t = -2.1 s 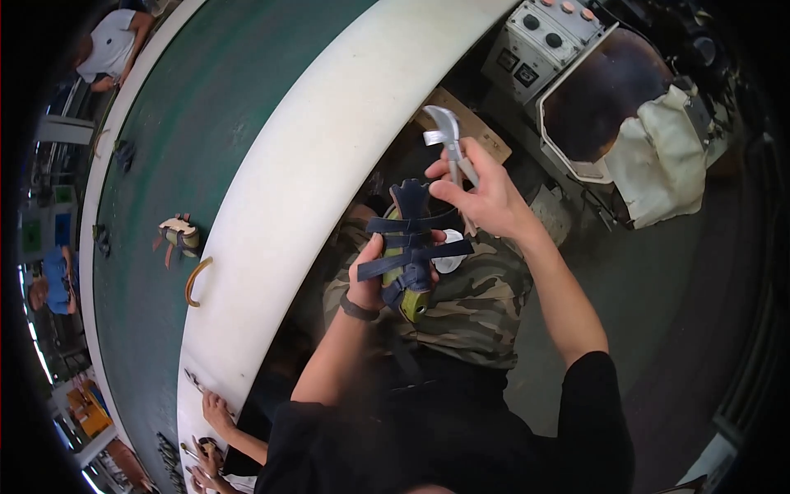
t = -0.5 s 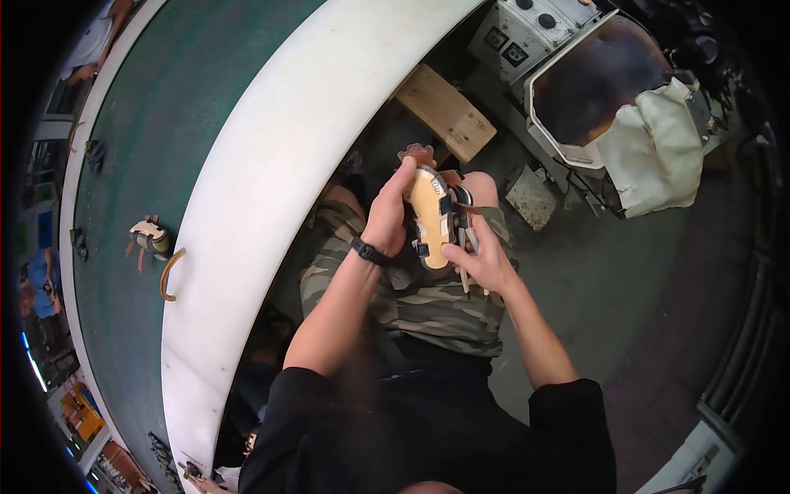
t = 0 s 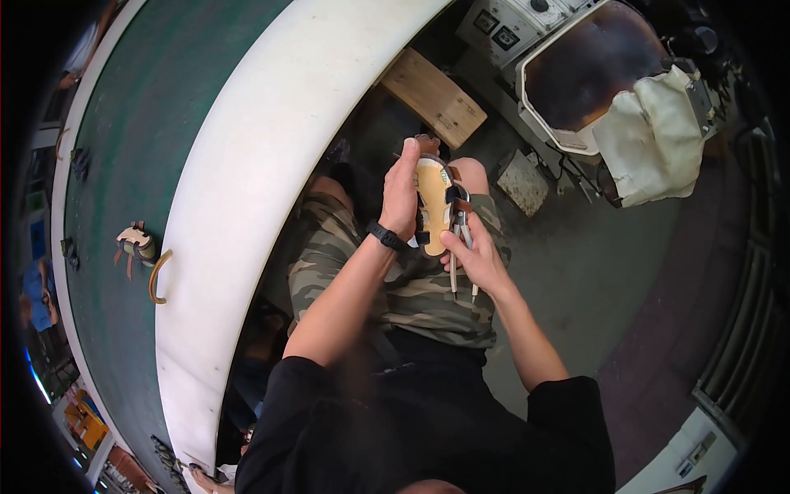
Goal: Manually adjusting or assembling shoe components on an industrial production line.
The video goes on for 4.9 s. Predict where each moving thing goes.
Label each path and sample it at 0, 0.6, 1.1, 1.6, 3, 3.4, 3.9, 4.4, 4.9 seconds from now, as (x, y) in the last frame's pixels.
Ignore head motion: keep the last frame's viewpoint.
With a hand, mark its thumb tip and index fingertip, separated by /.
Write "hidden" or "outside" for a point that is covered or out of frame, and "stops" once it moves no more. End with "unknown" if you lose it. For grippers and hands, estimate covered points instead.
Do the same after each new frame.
metal lasting pliers: (459, 228) (464, 232) (465, 188) (463, 192) (438, 161) (455, 171) (454, 187) stops
left hand: (415, 142)/(440, 145) (422, 152)/(438, 151) (417, 158)/(432, 153) (418, 158)/(430, 155) (416, 157)/(433, 153) (406, 160)/(425, 145) (413, 165)/(430, 148) (404, 156)/(436, 150) (415, 153)/(442, 158)
right hand: (443, 232)/(447, 220) (446, 240)/(454, 228) (467, 197)/(457, 193) (458, 210)/(454, 204) (479, 166)/(492, 102) (461, 193)/(462, 136) (463, 201)/(448, 149) (463, 208)/(454, 156) (477, 215)/(450, 159)

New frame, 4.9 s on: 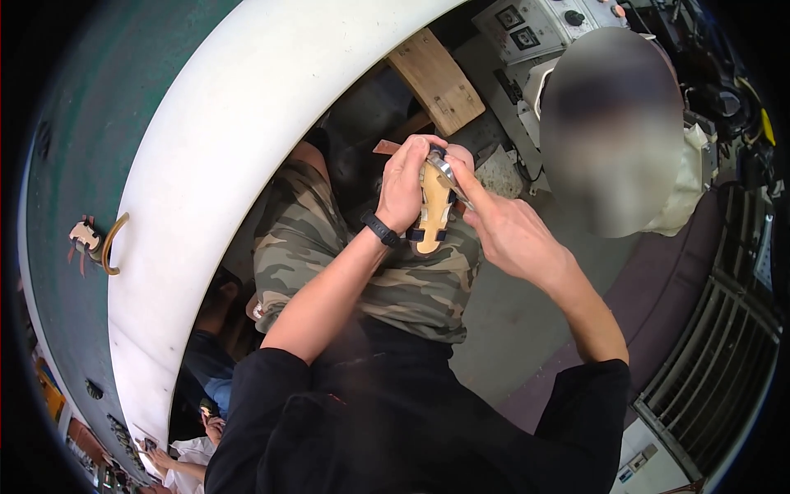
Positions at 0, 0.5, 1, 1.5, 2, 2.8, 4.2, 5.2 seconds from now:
green and navy sandal on a last: (433, 201) (432, 200) (432, 197) (431, 198) (432, 203) (431, 203) (90, 215) (83, 293)
metal lasting pliers: (453, 182) (459, 186) (457, 183) (463, 191) (462, 188) (505, 126) (471, 161) (299, 46)
left hand: (420, 141)/(446, 149) (417, 143)/(439, 148) (420, 141)/(436, 145) (418, 141)/(434, 143) (418, 144)/(435, 145) (400, 140)/(429, 145) (99, 174)/(64, 191) (113, 207)/(125, 218)
right hand: (475, 220)/(460, 157) (469, 218)/(467, 155) (472, 217)/(465, 152) (473, 216)/(470, 153) (471, 212)/(465, 151) (477, 185)/(480, 109) (468, 157)/(484, 132) (279, 62)/outside

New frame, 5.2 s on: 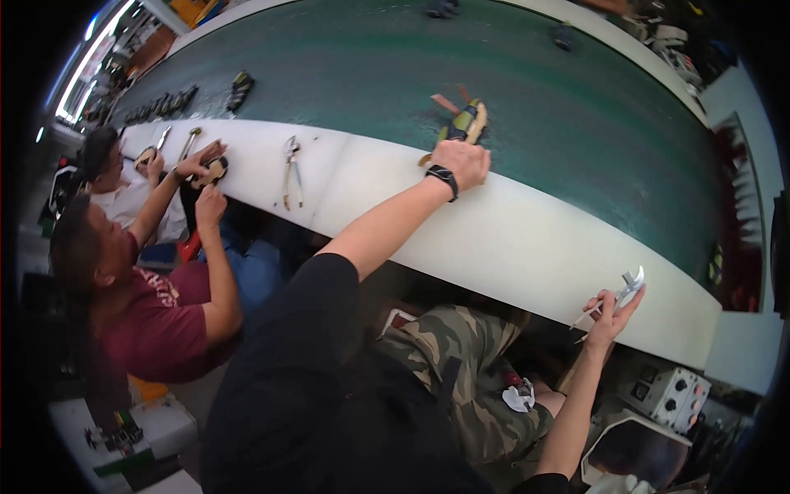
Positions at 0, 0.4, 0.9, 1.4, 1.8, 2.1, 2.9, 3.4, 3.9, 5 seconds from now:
metal lasting pliers: (617, 299) (619, 280) (623, 283) stops
right hand: (610, 294)/(640, 284) (610, 273)/(639, 264) (613, 275)/(641, 269) (614, 277)/(644, 272) (614, 277)/(643, 272) (614, 276)/(643, 270) (615, 275)/(644, 270) (613, 278)/(644, 273) stops

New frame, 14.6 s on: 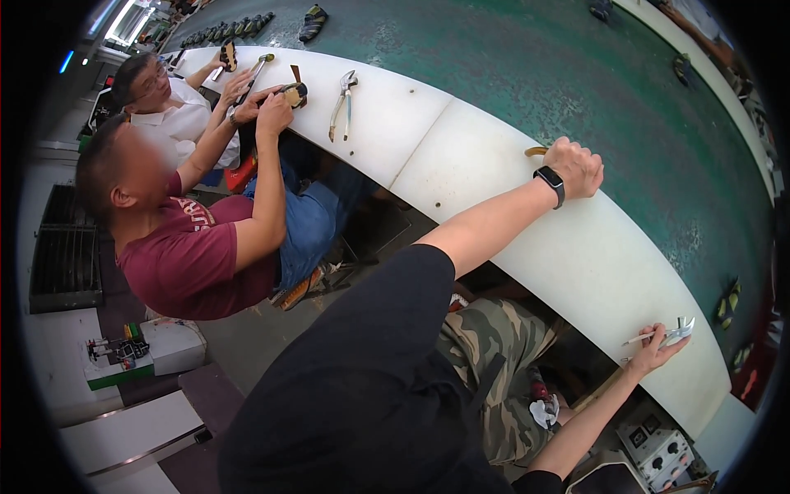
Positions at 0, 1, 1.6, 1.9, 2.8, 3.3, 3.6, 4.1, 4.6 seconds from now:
left hand: (595, 166)/(582, 172) (594, 165)/(583, 172) (597, 168)/(584, 173) (595, 167)/(583, 172) (596, 167)/(584, 171) (588, 166)/(576, 171) (585, 164)/(574, 168) (580, 156)/(565, 159) (579, 154)/(564, 157)

